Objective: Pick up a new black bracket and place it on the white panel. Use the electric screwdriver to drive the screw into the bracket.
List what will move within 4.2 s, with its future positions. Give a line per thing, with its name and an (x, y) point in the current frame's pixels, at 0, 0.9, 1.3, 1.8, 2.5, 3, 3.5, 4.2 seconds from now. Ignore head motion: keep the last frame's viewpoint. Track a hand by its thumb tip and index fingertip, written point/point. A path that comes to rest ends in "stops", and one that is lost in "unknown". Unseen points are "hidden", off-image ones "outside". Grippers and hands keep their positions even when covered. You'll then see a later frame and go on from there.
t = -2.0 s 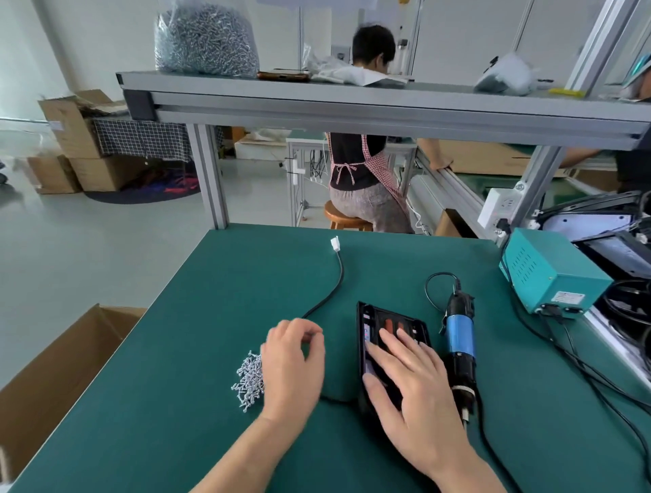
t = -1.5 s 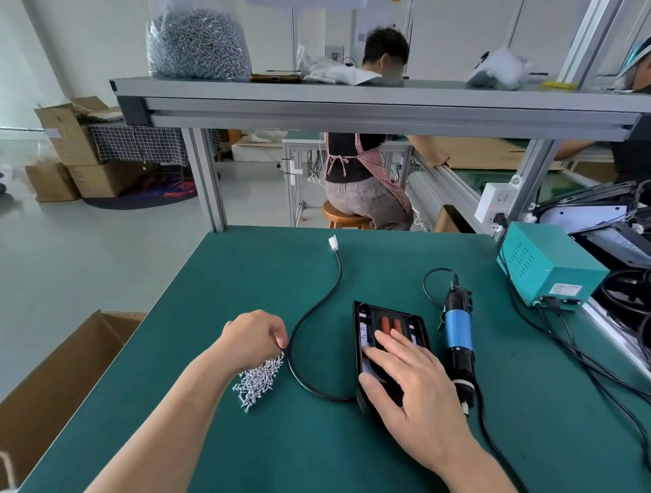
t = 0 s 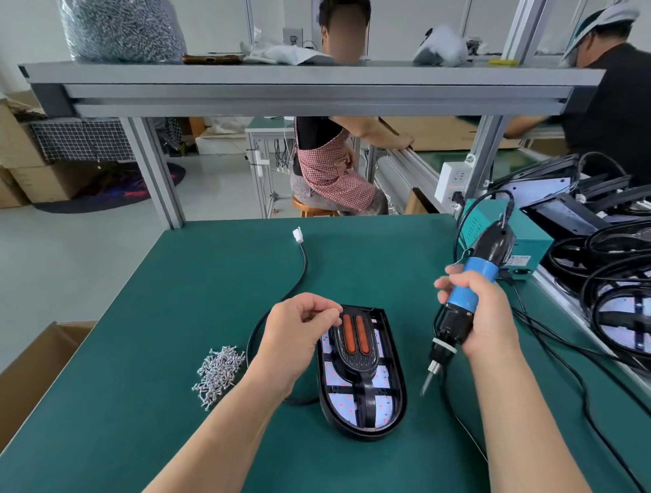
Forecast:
blue and black electric screwdriver: (467, 296) (485, 259) (481, 264) (472, 272) (449, 235) (435, 227) (430, 227) (411, 228)
small silver screw: (337, 318) (356, 316) (356, 319) (359, 323) (380, 317) stops
left hand: (334, 311)/(340, 310) (352, 320)/(363, 317) (353, 322)/(361, 315) (356, 329)/(368, 323) (362, 337)/(329, 316) stops
right hand: (447, 278)/(447, 274) (478, 221)/(483, 233) (471, 229)/(477, 237) (470, 237)/(476, 244) (432, 214)/(442, 221) (413, 212)/(422, 217) (406, 212)/(417, 216) (386, 219)/(394, 216)

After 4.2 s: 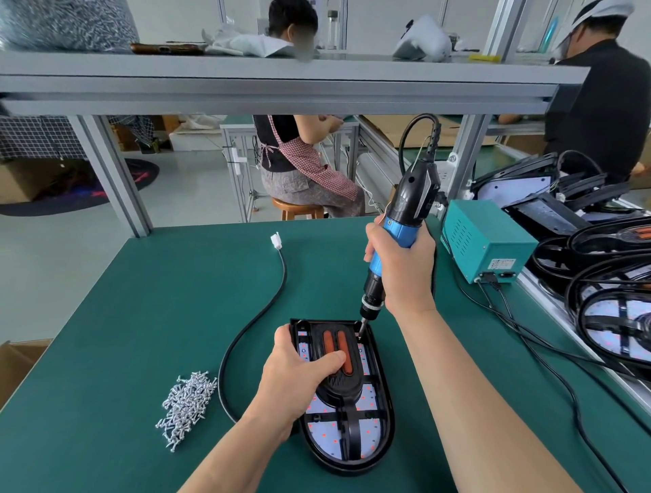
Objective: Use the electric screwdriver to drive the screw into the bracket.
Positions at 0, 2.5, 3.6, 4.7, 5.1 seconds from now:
blue and black electric screwdriver: (397, 239) (477, 329) (514, 323) (498, 315) (481, 306)
small silver screw: hidden hidden (351, 383) (357, 398) (375, 408)
left hand: (343, 356)/(316, 334) (192, 351)/(203, 349) (344, 401)/(344, 385) (361, 402)/(362, 370) (328, 370)/(311, 332)
right hand: (369, 228)/(378, 225) (473, 289)/(470, 292) (511, 270)/(515, 290) (484, 272)/(492, 280) (455, 271)/(465, 272)

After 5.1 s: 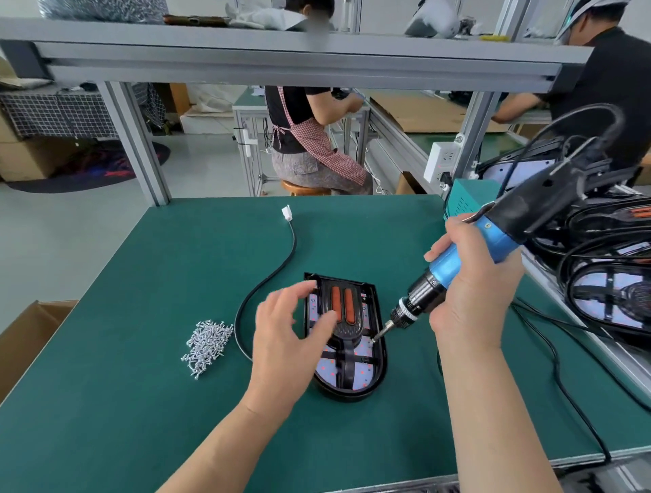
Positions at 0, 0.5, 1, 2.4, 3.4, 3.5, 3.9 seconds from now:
blue and black electric screwdriver: (470, 254) (430, 255) (408, 253) (453, 273) (440, 279) (443, 277) (453, 275)
small silver screw: hidden hidden hidden hidden hidden (281, 320) (322, 343)
left hand: (333, 313)/(320, 281) (342, 323)/(305, 304) (338, 320)/(306, 291) (224, 317)/(233, 317) (242, 311)/(243, 308) (281, 326)/(279, 320) (325, 351)/(326, 328)
right hand: (448, 223)/(458, 225) (401, 236)/(410, 234) (377, 240)/(386, 235) (440, 239)/(448, 245) (431, 244)/(435, 250) (434, 247)/(437, 253) (449, 238)/(452, 248)

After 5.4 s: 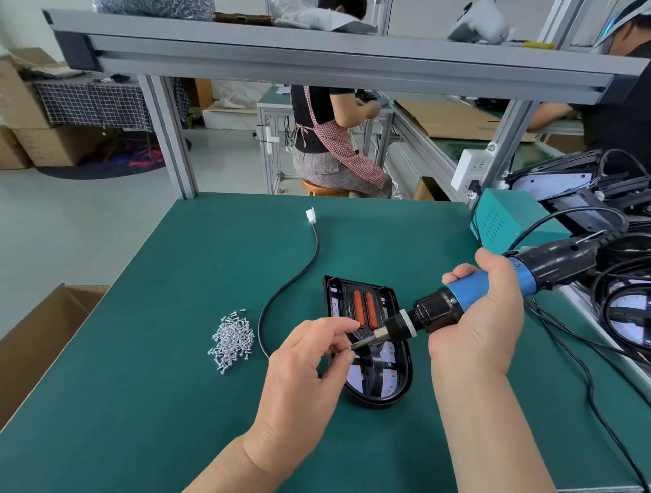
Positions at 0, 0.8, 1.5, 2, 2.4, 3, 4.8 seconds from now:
blue and black electric screwdriver: (482, 288) (432, 261) (407, 255) (399, 255) (411, 265) (476, 273) hidden
left hand: (344, 350)/(359, 323) (361, 312)/(335, 325) (358, 313)/(338, 328) (353, 315)/(332, 328) (357, 314)/(331, 324) (278, 287)/(280, 296) (361, 344)/(354, 334)
right hand: (472, 248)/(474, 250) (408, 237)/(418, 236) (372, 242)/(382, 240) (365, 249)/(377, 251) (375, 255)/(382, 269) (459, 242)/(465, 236) unknown

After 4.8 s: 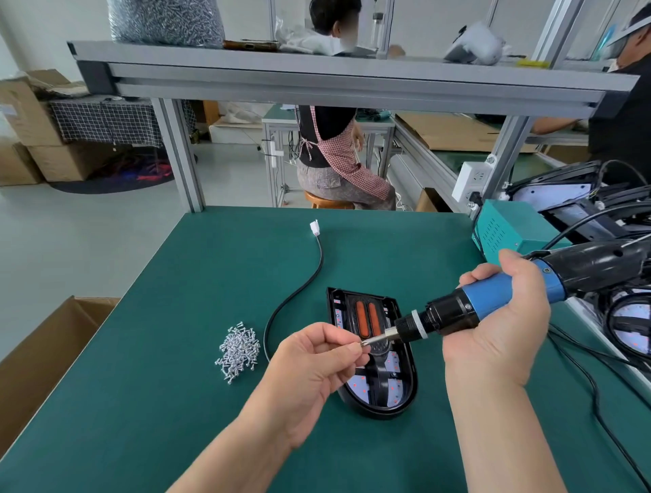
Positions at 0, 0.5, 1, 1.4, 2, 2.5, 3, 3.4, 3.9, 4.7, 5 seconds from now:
blue and black electric screwdriver: hidden hidden (482, 268) (421, 213) (397, 212) (382, 207) (369, 213) (365, 212) (462, 203) (472, 268) (475, 280)
small silver screw: (361, 345) (362, 338) (358, 319) (347, 294) (339, 297) (337, 298) (336, 299) hidden hidden hidden hidden
left hand: (364, 352)/(357, 343) (360, 342)/(362, 324) (342, 315)/(317, 291) (366, 321)/(344, 307) (364, 320)/(348, 299) (365, 320)/(344, 302) (364, 321)/(348, 293) (365, 318)/(348, 300) stops

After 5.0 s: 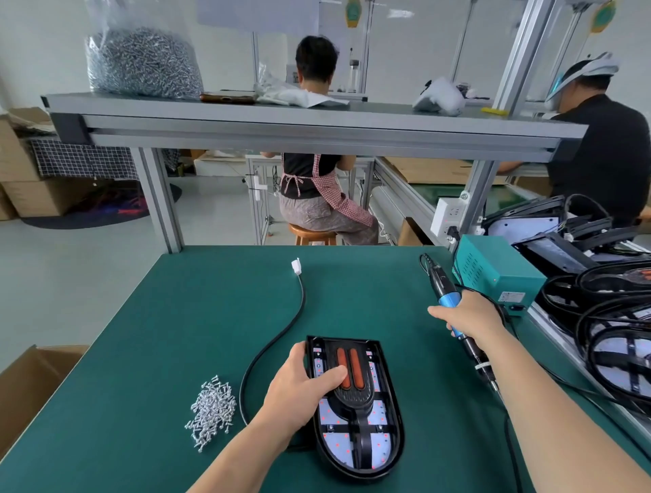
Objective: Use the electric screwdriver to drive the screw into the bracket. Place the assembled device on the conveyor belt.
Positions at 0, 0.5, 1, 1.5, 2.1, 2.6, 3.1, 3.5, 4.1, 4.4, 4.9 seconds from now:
black lamp housing with white panel, orange strips and cable: (355, 406) (355, 406) (355, 406) (355, 406) (347, 370) (352, 349) (358, 340) (357, 339) (343, 339) (335, 334) (315, 340)
blue and black electric screwdriver: (458, 318) (455, 327) (444, 327) (460, 332) stops
left hand: (344, 369)/(326, 348) (342, 368)/(326, 348) (345, 364)/(324, 342) (343, 363)/(322, 346) (329, 335)/(316, 336) (278, 335)/(281, 327) (309, 340)/(336, 329) (304, 324)/(318, 314) (299, 317)/(306, 302) (290, 306)/(297, 293) (283, 298)/(310, 296)
right hand: (431, 309)/(450, 311) (434, 318)/(454, 323) (443, 330)/(434, 300) (410, 315)/(417, 291) (341, 338)/(341, 343) (359, 317)/(357, 316) (365, 305)/(365, 305) (368, 301)/(364, 303) (343, 313)/(348, 311) (329, 325)/(348, 311) (316, 330)/(324, 316)

